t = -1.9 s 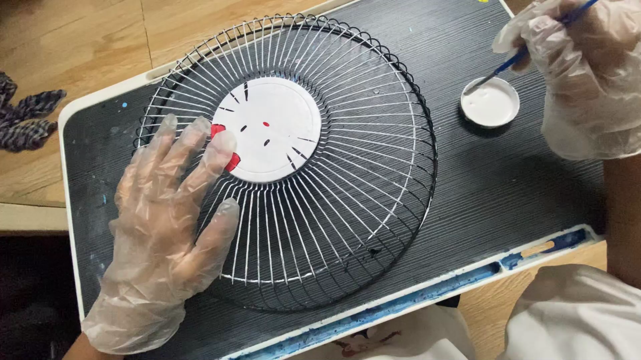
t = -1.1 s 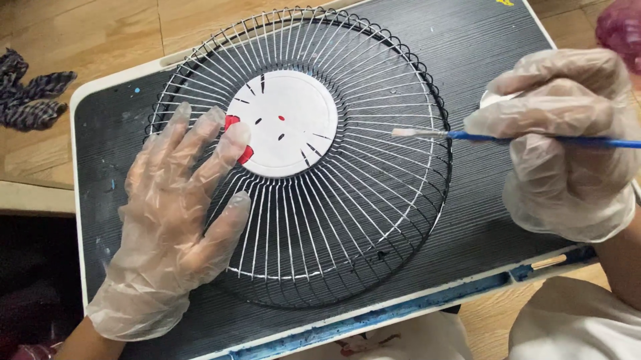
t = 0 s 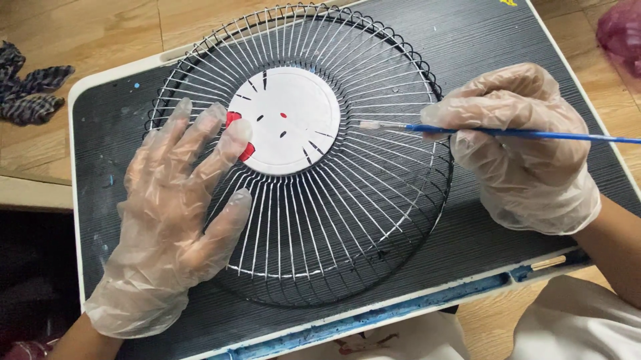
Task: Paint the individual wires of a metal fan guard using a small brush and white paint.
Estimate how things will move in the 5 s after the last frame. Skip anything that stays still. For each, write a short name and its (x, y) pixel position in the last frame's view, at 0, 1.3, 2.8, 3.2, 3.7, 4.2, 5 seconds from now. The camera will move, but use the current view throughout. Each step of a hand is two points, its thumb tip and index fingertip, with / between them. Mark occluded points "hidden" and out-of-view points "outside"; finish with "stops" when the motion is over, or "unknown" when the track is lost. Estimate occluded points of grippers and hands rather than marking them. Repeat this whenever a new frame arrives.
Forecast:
small blue-handled paintbrush: (506, 132) (490, 142) (486, 138) (504, 146) (484, 145) (493, 148) (502, 150)
right hand: (467, 137)/(462, 123) (461, 147)/(442, 131) (472, 133)/(457, 130) (497, 158)/(473, 135) (466, 146)/(451, 137) (477, 146)/(446, 135) (490, 193)/(456, 138)

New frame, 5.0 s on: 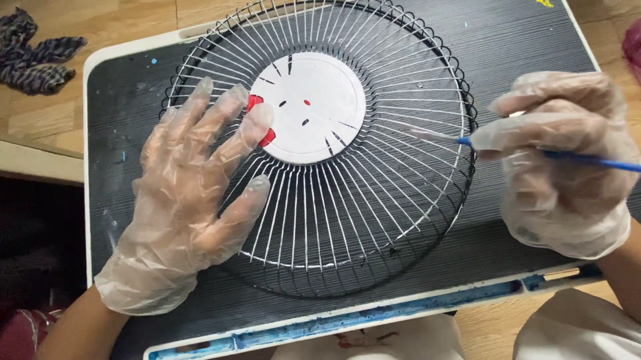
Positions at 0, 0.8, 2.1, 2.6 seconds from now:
small blue-handled paintbrush: (541, 153) (541, 152) (548, 156) (565, 177)
right hand: (525, 197)/(489, 137) (544, 195)/(525, 136) (507, 158)/(485, 140) (537, 158)/(490, 153)

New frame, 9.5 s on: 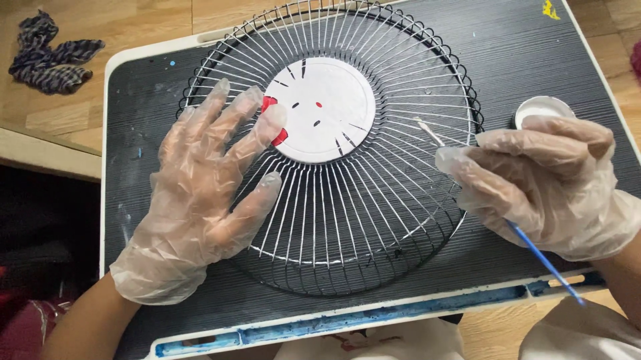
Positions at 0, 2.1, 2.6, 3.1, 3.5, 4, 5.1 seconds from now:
small blue-handled paintbrush: (498, 208) (561, 224) (528, 226) (519, 227) (520, 217) (515, 229) (498, 241)
left hand: (273, 182)/(275, 118) (275, 181)/(276, 117) (274, 180)/(274, 117) (273, 182)/(272, 117) (274, 181)/(274, 118) (275, 191)/(273, 118) (282, 196)/(276, 120)
right hand: (463, 180)/(452, 158) (570, 170)/(542, 180) (493, 203)/(492, 191) (500, 194)/(478, 181) (508, 196)/(475, 174) (492, 214)/(469, 182) (500, 197)/(464, 192)

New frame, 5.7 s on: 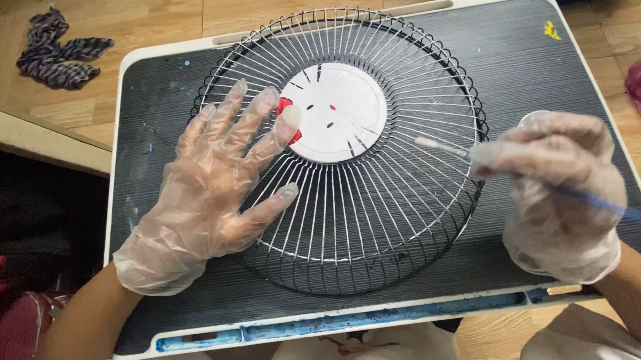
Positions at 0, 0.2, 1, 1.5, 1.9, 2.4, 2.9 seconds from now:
small blue-handled paintbrush: (531, 180) (545, 143) (560, 142) (551, 145) (574, 137) (552, 159) (566, 147)
right hand: (521, 175)/(486, 158) (533, 135)/(516, 138) (573, 136)/(519, 132) (547, 136)/(506, 136) (575, 128)/(541, 135) (547, 148)/(513, 153) (571, 135)/(534, 147)

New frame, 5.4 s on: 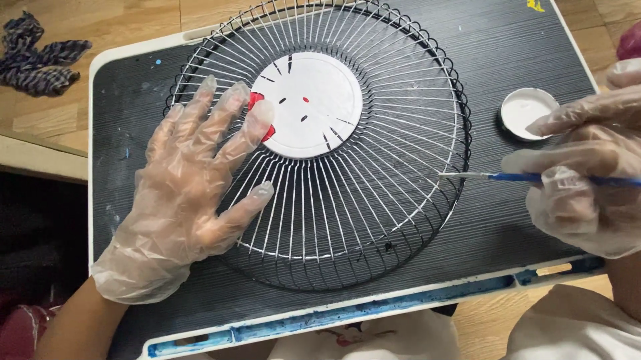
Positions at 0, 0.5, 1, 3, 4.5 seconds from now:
small blue-handled paintbrush: (566, 179) (564, 190) (567, 197) (559, 199) (551, 198)
right hand: (532, 184)/(517, 175) (559, 180)/(527, 175) (550, 189)/(547, 159) (543, 193)/(498, 173) (543, 171)/(487, 173)

